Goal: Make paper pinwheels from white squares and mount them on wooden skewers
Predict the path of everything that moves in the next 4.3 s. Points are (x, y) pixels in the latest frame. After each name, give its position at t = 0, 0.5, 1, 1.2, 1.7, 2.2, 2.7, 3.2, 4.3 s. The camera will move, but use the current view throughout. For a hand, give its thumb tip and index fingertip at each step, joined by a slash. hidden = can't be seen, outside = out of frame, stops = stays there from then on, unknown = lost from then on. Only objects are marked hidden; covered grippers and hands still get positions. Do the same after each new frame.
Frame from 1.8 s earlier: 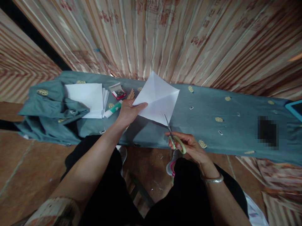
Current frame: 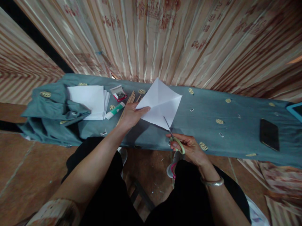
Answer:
creased white paper square: (159, 104) (161, 107) (163, 109) (163, 109) (163, 109) (162, 107) (165, 110) (164, 111) hidden
scissors with light green handles: (172, 136) (173, 136) (173, 136) (173, 136) (173, 135) (174, 135) (174, 135) (174, 135) (207, 123)
left hand: (150, 109)/(149, 107) (152, 111)/(151, 109) (154, 113)/(152, 113) (154, 113)/(153, 112) (154, 113)/(153, 112) (152, 112)/(151, 112) (155, 114)/(153, 114) (155, 114)/(153, 113) unknown
right hand: (171, 143)/(166, 137) (171, 143)/(166, 138) (172, 143)/(170, 138) (171, 142)/(170, 138) (171, 141)/(170, 139) (172, 141)/(168, 139) (171, 141)/(172, 143) (170, 140)/(172, 142) (194, 130)/(197, 122)

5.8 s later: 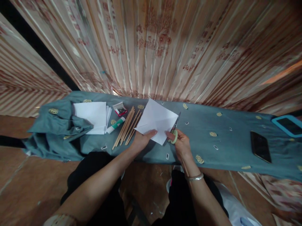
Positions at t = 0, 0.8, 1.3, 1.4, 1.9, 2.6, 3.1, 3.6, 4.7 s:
creased white paper square: (157, 121) (145, 112) (146, 114) (146, 114) (147, 114) (146, 114) (147, 115) (148, 115) (150, 117)
scissors with light green handles: (176, 130) (157, 151) (156, 150) (156, 149) (157, 149) stops
left hand: (156, 130)/(153, 123) (148, 121)/(145, 118) (150, 123)/(146, 119) (150, 123)/(146, 119) (150, 123)/(145, 119) (149, 123)/(145, 119) (151, 123)/(146, 120) (151, 124)/(147, 119) (151, 127)/(147, 121)
right hand: (165, 133)/(168, 132) (152, 158)/(151, 155) (153, 156)/(151, 153) (153, 156)/(151, 153) (152, 155)/(152, 153) stops

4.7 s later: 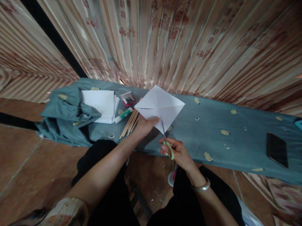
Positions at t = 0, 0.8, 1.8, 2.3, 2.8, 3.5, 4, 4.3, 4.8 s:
creased white paper square: (159, 108) (161, 109) (164, 112) (165, 113) (165, 113) (165, 114) (159, 108) (161, 112) (173, 132)
scissors with light green handles: (166, 140) (167, 139) (168, 139) (169, 138) (168, 138) (169, 138) (174, 141) (197, 131) (200, 127)
left hand: (160, 119)/(155, 113) (161, 120)/(157, 115) (165, 124)/(161, 122) (166, 125)/(162, 121) (166, 125)/(162, 121) (167, 125)/(163, 123) (160, 119)/(154, 112) (162, 123)/(157, 114) (168, 140)/(167, 130)
right hand: (160, 146)/(160, 143) (160, 145)/(160, 144) (161, 145)/(161, 144) (161, 145)/(161, 143) (160, 145)/(161, 143) (162, 143)/(162, 143) (169, 147)/(169, 147) (189, 134)/(188, 133) (191, 132)/(191, 128)

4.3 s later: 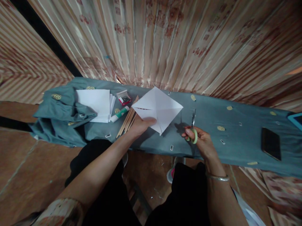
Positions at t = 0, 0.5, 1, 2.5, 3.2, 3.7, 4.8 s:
creased white paper square: (157, 110) (170, 130) (169, 128) (160, 112) (154, 104) stops
scissors with light green handles: (193, 127) (196, 123) (195, 124) (180, 127) (164, 141) stops
left hand: (158, 120)/(153, 112) (164, 137)/(164, 127) (166, 132)/(163, 127) (161, 120)/(158, 115) (156, 115)/(152, 106) stops
right hand: (185, 130)/(184, 130) (186, 128)/(187, 125) (185, 129)/(186, 125) (172, 128)/(172, 128) (160, 143)/(156, 144) stops

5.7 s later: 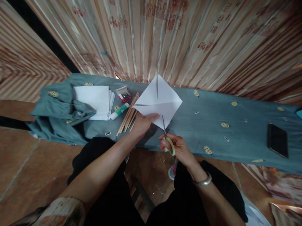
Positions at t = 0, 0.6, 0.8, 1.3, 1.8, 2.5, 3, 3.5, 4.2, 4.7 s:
creased white paper square: (158, 103) (159, 104) (160, 105) (161, 106) (162, 108) (162, 107) (160, 103) stops
left hand: (161, 115)/(155, 108) (161, 115)/(155, 109) (162, 117)/(156, 110) (162, 118)/(158, 111) (163, 120)/(160, 113) (163, 120)/(159, 114) (162, 116)/(157, 109) (161, 116)/(156, 107) (160, 116)/(154, 107) (159, 117)/(155, 110)
right hand: (161, 141)/(160, 141) (160, 140)/(160, 141) (160, 140)/(160, 140) (161, 139)/(161, 140) (161, 138)/(161, 140) (160, 138)/(160, 139) (159, 134)/(157, 136) (159, 136)/(155, 137) (155, 138)/(154, 136) (157, 136)/(156, 139)

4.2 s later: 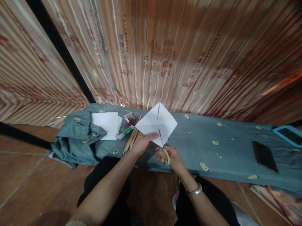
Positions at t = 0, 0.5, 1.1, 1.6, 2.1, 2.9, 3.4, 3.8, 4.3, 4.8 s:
creased white paper square: (157, 124) (157, 125) (157, 125) (157, 125) (157, 126) (156, 129) (168, 137) (162, 132) (158, 125) hidden
scissors with light green handles: (163, 148) (163, 147) (163, 147) (162, 147) (162, 147) (189, 138) (188, 137) (182, 135) (173, 141) (166, 154)
left hand: (160, 135)/(155, 128) (159, 135)/(156, 130) (159, 135)/(155, 129) (158, 135)/(155, 129) (159, 135)/(155, 129) (156, 138)/(153, 130) (158, 135)/(162, 137) (167, 140)/(163, 135) (160, 133)/(154, 126) unknown
right hand: (157, 151)/(156, 152) (158, 150)/(157, 155) (157, 151)/(157, 153) (155, 152)/(156, 152) (157, 150)/(159, 156) (179, 141)/(181, 138) (178, 140)/(180, 138) (172, 137)/(174, 138) (164, 144)/(166, 142) (160, 157)/(160, 157)

